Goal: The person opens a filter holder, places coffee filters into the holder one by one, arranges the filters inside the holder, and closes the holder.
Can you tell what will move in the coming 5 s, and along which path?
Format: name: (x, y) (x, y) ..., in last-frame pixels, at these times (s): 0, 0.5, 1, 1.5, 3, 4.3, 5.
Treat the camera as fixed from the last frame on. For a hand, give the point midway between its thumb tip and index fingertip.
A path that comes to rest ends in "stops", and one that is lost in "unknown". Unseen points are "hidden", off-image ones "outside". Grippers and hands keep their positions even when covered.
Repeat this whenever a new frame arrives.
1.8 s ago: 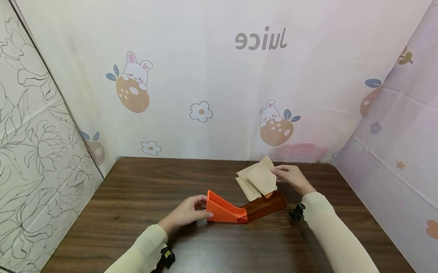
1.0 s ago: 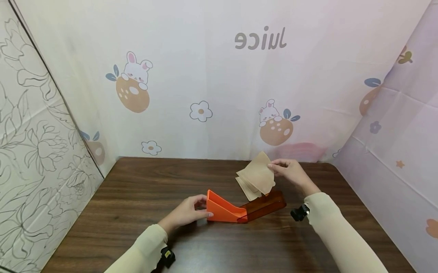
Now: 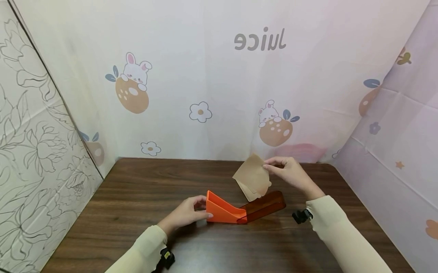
brown paper coffee filter: (253, 175) (247, 175) (242, 181) (237, 187) (228, 202) (226, 207) (225, 206)
right hand: (271, 167) (265, 167) (259, 173) (253, 178) (238, 195) (234, 205) (233, 204)

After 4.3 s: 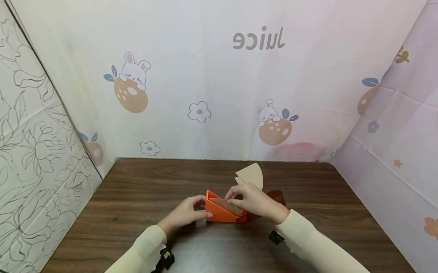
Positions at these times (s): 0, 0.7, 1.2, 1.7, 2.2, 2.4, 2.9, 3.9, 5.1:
right hand: (233, 204) (232, 203) (231, 202) (231, 202) (234, 199) (237, 196) (243, 186) (260, 173) (267, 175)

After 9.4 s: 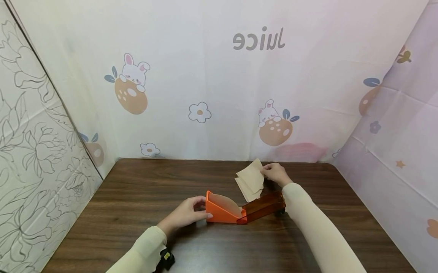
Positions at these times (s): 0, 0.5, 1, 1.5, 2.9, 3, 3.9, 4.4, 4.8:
brown paper coffee filter: (252, 175) (253, 175) (253, 175) (252, 176) (248, 178) (248, 178) (246, 177) (243, 179) (239, 185)
right hand: (268, 171) (269, 170) (270, 169) (268, 169) (264, 170) (264, 170) (262, 168) (260, 171) (256, 175)

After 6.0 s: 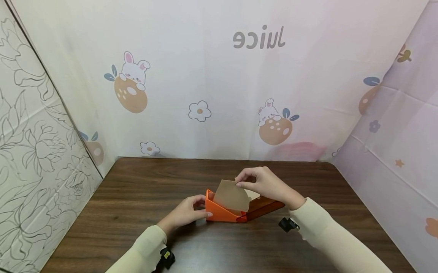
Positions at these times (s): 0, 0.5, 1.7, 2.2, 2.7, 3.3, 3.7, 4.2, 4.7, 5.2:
brown paper coffee filter: (231, 197) (229, 200) (226, 204) stops
right hand: (244, 186) (239, 190) (232, 198) (230, 201) (230, 202) (230, 200) (232, 198) (235, 194) (240, 190) (248, 185)

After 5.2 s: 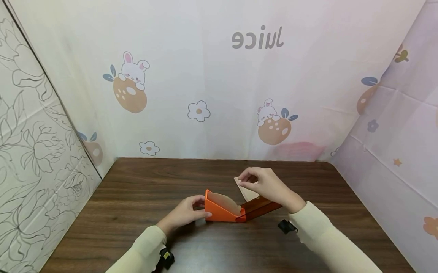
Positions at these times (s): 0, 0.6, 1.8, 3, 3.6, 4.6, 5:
right hand: (247, 184) (260, 176) (270, 176) (267, 183) stops

